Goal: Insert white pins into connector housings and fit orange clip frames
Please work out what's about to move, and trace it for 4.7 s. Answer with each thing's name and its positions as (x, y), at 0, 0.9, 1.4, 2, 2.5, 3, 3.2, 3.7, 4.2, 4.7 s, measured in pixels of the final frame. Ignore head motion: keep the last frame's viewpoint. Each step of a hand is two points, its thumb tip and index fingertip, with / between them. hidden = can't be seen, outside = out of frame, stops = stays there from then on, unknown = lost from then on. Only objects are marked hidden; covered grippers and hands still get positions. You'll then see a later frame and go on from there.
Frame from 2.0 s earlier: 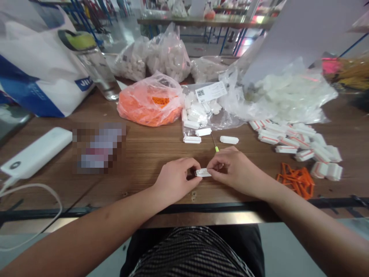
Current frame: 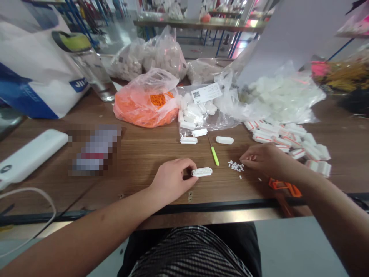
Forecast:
right hand: (245, 159)/(244, 164) (205, 168)/(207, 173) (221, 159)/(217, 162) (233, 161)/(233, 165) (234, 156)/(232, 161) (233, 157)/(233, 163) (226, 159)/(226, 163) (207, 168)/(208, 172) (210, 170)/(207, 173) (237, 155)/(236, 161)

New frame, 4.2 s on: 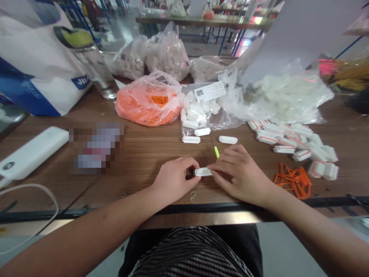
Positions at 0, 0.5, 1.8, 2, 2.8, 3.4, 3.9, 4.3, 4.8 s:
right hand: (214, 170)/(210, 173) (241, 155)/(239, 162) (241, 159)/(242, 164) (231, 159)/(231, 164) (213, 173)/(210, 174) (233, 160)/(232, 165) (239, 158)/(241, 165) (241, 155)/(239, 161) (242, 154)/(240, 160)

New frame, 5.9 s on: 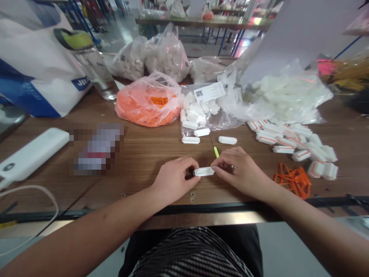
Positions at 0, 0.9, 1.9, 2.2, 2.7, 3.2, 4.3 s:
right hand: (213, 166)/(214, 171) (230, 159)/(225, 163) (238, 156)/(239, 160) (239, 155)/(232, 158) (239, 155)/(239, 161) (214, 166)/(216, 173) (215, 172)/(214, 176)

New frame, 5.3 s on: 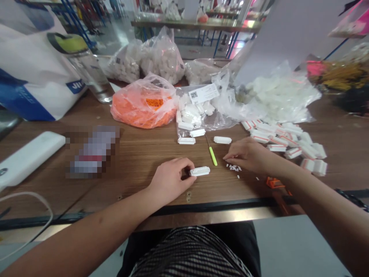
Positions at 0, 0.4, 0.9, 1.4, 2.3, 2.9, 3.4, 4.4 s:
right hand: (226, 159)/(224, 163) (222, 160)/(223, 166) (204, 168)/(205, 173) (207, 172)/(202, 173) (233, 161)/(234, 166) (233, 161)/(234, 166) (224, 160)/(225, 166) (215, 169)/(208, 168)

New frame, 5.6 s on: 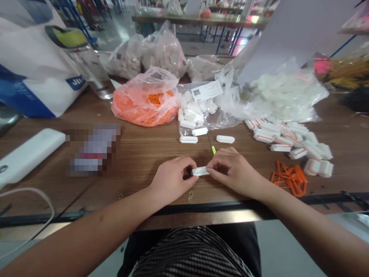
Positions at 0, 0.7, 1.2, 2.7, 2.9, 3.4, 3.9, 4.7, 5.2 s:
white connector housing: (201, 171) (202, 171) (202, 170) (202, 171) (202, 170) (202, 171) (201, 178) stops
left hand: (195, 175)/(195, 172) (195, 176)/(195, 172) (194, 175)/(194, 172) (195, 175)/(194, 172) (194, 176)/(194, 172) (193, 175)/(194, 172) (192, 184)/(194, 177) (194, 189)/(194, 172) (196, 189)/(198, 172)
right hand: (208, 168)/(211, 173) (222, 163)/(218, 166) unknown

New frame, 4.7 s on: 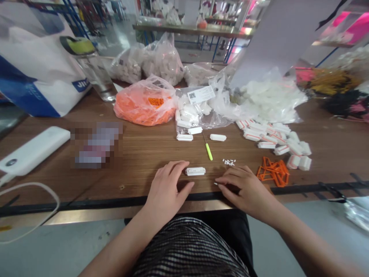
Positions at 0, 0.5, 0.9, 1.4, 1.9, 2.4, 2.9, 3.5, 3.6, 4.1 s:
small white pin: (216, 183) (216, 183) (216, 183) (214, 183) (215, 183) (214, 182) (199, 167) hidden hidden hidden
left hand: (189, 181)/(190, 165) (191, 181)/(192, 165) (192, 182)/(194, 167) (192, 182)/(195, 167) (191, 182)/(194, 167) (190, 181)/(194, 168) (191, 177)/(194, 171) stops
right hand: (221, 182)/(216, 184) (220, 182)/(217, 183) (219, 181)/(217, 187) (217, 184)/(215, 186) (219, 183)/(214, 185) (218, 182)/(215, 187) (203, 167)/(201, 171) (204, 169)/(202, 173) (205, 170)/(201, 174) (206, 173)/(201, 175)

